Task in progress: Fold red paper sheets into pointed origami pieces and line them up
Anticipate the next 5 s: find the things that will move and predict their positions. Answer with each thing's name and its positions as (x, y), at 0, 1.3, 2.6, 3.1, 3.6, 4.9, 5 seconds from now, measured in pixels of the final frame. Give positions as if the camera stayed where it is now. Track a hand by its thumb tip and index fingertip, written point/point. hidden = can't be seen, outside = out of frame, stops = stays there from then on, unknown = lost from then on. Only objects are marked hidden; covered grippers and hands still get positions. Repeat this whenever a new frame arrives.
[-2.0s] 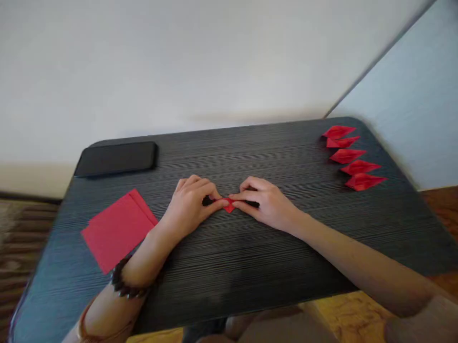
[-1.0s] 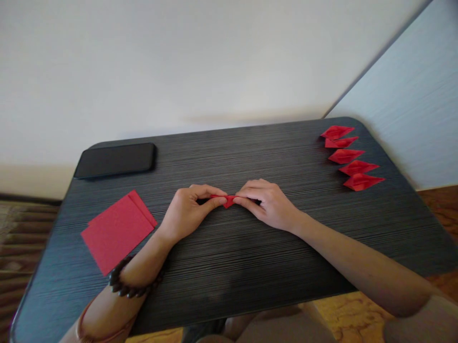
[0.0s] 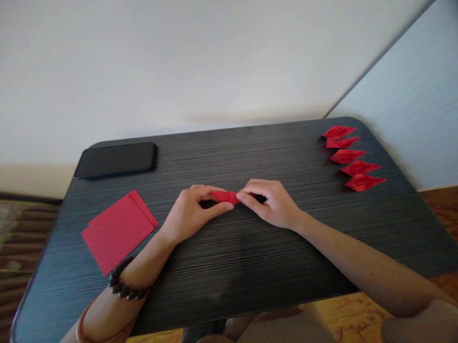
left hand: (232, 205)/(231, 198) (233, 206)/(233, 213) (231, 207)/(231, 196) (230, 207)/(229, 202) (223, 196)/(230, 208) (226, 192)/(228, 192) (227, 192)/(229, 191)
right hand: (239, 197)/(238, 202) (239, 206)/(245, 215) (239, 201)/(242, 206) (239, 210)/(250, 216) (242, 206)/(253, 219) (237, 205)/(245, 208) (235, 208)/(243, 210)

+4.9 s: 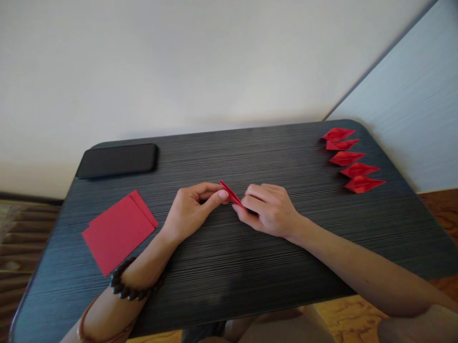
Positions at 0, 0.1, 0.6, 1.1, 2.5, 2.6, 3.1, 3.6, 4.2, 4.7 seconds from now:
left hand: (227, 193)/(229, 193) (228, 193)/(229, 192) (230, 200)/(234, 195) (224, 198)/(228, 182) (225, 202)/(227, 198) (224, 203)/(227, 196) (221, 200)/(225, 180) (229, 200)/(228, 181) (221, 200)/(228, 186) (225, 200)/(228, 183)

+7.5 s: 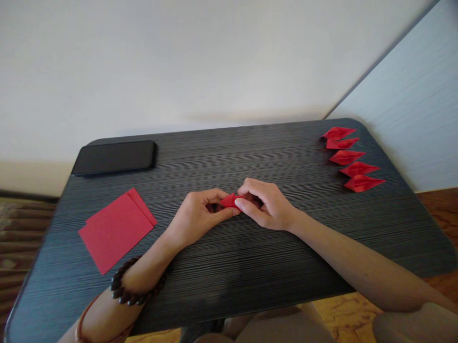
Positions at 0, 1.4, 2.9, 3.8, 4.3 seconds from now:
folded red origami paper: (230, 201) (231, 197) (234, 196) (229, 187) (224, 185)
left hand: (239, 210)/(236, 206) (235, 204)/(230, 207) (229, 198)/(228, 191) (215, 185)/(212, 183) (206, 176)/(205, 178)
right hand: (238, 202)/(240, 204) (241, 195)/(240, 200) (243, 190)/(238, 191) (245, 186)/(244, 184) (245, 187)/(242, 185)

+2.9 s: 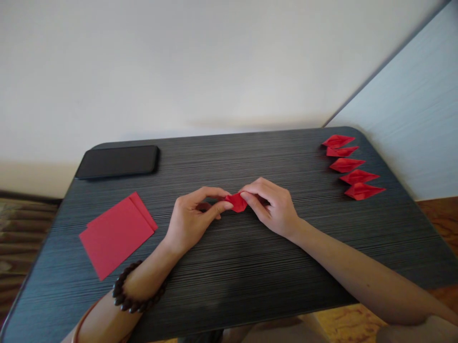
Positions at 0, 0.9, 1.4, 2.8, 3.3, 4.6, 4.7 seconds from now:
folded red origami paper: (235, 202) (231, 193) (226, 191) (225, 196) (229, 195) (229, 205) (228, 206)
left hand: (231, 204)/(229, 197) (218, 191)/(215, 189) (209, 182)/(208, 184) (228, 201)/(221, 190) (225, 197)/(225, 187) (224, 198)/(225, 200) (222, 198)/(222, 198)
right hand: (245, 197)/(240, 198) (247, 192)/(246, 191) (247, 194)/(244, 191) (239, 204)/(244, 200) stops

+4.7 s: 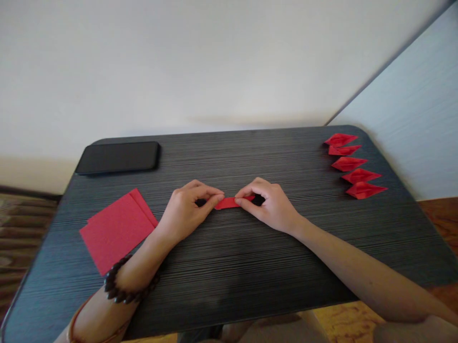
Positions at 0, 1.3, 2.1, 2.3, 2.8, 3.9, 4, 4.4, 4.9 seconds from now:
left hand: (223, 195)/(223, 195) (225, 205)/(229, 196) (230, 211)/(234, 202) (228, 206)/(232, 205) (228, 205)/(228, 205) (230, 209)/(234, 205) (230, 208)/(232, 206) (225, 206)/(225, 207) (220, 202)/(219, 208)

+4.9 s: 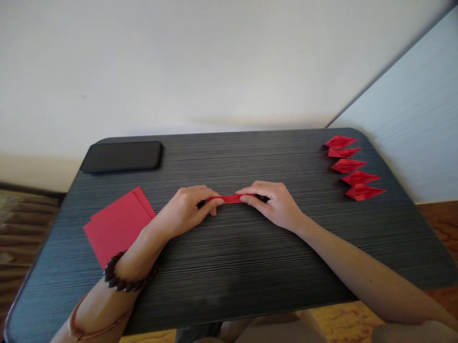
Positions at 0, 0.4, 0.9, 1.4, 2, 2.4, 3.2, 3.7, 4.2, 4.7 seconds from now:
left hand: (221, 201)/(220, 207) (218, 195)/(223, 195) (224, 206)/(231, 199) (219, 198)/(224, 196) (228, 205)/(234, 202) (224, 206)/(228, 204) (225, 204)/(226, 203) (225, 206)/(227, 203) (227, 205)/(229, 201) (221, 206)/(225, 201)
right hand: (242, 199)/(235, 195) (242, 199)/(235, 196) (242, 201)/(236, 202) (237, 205)/(233, 201) (242, 200)/(237, 198) (240, 207)/(237, 206) (237, 205)/(235, 202) stops

